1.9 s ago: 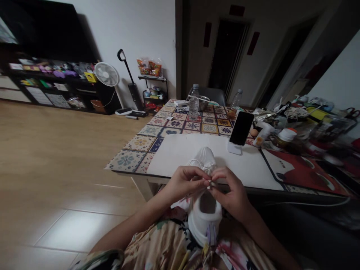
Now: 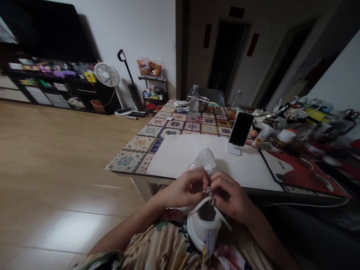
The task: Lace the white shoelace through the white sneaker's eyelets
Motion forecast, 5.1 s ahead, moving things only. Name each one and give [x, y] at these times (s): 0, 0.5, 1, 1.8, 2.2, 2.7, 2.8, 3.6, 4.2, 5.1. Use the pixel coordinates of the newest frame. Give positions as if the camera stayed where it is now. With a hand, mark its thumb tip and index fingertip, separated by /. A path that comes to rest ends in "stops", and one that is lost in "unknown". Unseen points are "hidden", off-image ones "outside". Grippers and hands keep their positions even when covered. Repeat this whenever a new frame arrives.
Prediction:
white shoelace: [209, 195] [205, 189] [208, 184] [210, 192] [210, 190] [208, 186] [208, 184] [209, 180] [206, 183] [208, 183]
left hand: [208, 195]/[205, 194] [206, 192]/[200, 195] [163, 184]/[162, 193] [211, 207]/[211, 208] [209, 204]/[213, 208] [209, 196]/[208, 199] [209, 195]/[208, 197] [178, 160]/[174, 162] [189, 186]/[185, 190] [211, 191]/[206, 180]
right hand: [212, 197]/[212, 199] [221, 207]/[219, 208] [279, 181]/[272, 191] [219, 201]/[214, 207] [218, 204]/[211, 199] [218, 202]/[209, 200] [217, 204]/[208, 201] [259, 176]/[255, 183] [219, 192]/[220, 195] [211, 187]/[208, 189]

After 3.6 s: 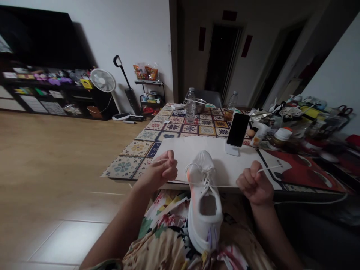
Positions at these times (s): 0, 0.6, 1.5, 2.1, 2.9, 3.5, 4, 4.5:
white shoelace: [207, 183] [205, 185] [206, 186] [207, 183] [206, 184] [206, 188] [212, 192] [209, 193]
left hand: [175, 163]/[172, 166] [188, 190]/[185, 194] [209, 194]/[205, 183] [209, 190]/[202, 189] [208, 187]/[202, 190] [200, 176]/[195, 173] [205, 200]/[205, 193] [205, 196]/[205, 194]
right hand: [256, 176]/[253, 183] [218, 195]/[220, 197] [210, 190]/[206, 192] [211, 186]/[209, 183] [209, 194]/[206, 196] [209, 200]/[211, 198] [243, 242]/[233, 241] [214, 198]/[211, 198]

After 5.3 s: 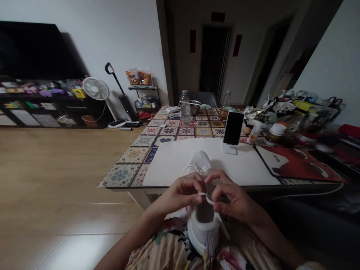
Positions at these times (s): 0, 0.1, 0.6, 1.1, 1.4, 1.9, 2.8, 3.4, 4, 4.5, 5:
white shoelace: [206, 196] [205, 187] [207, 190] [206, 194] [205, 199] [209, 194] [207, 187] stops
left hand: [204, 200]/[199, 200] [192, 197]/[189, 201] [195, 211]/[199, 198] [211, 207]/[207, 174] [212, 207]/[209, 179] [212, 211]/[207, 214] [191, 177]/[191, 182] [189, 182]/[188, 191] [188, 194]/[187, 196] [205, 198]/[204, 189] [209, 199]/[203, 195]
right hand: [214, 209]/[217, 207] [228, 205]/[227, 207] [231, 191]/[225, 194] [210, 212]/[202, 203] [211, 212]/[202, 204] [210, 200]/[214, 207] [236, 198]/[231, 200] [219, 192]/[224, 199] [227, 193]/[225, 196] [207, 191]/[205, 192] [211, 187]/[211, 187]

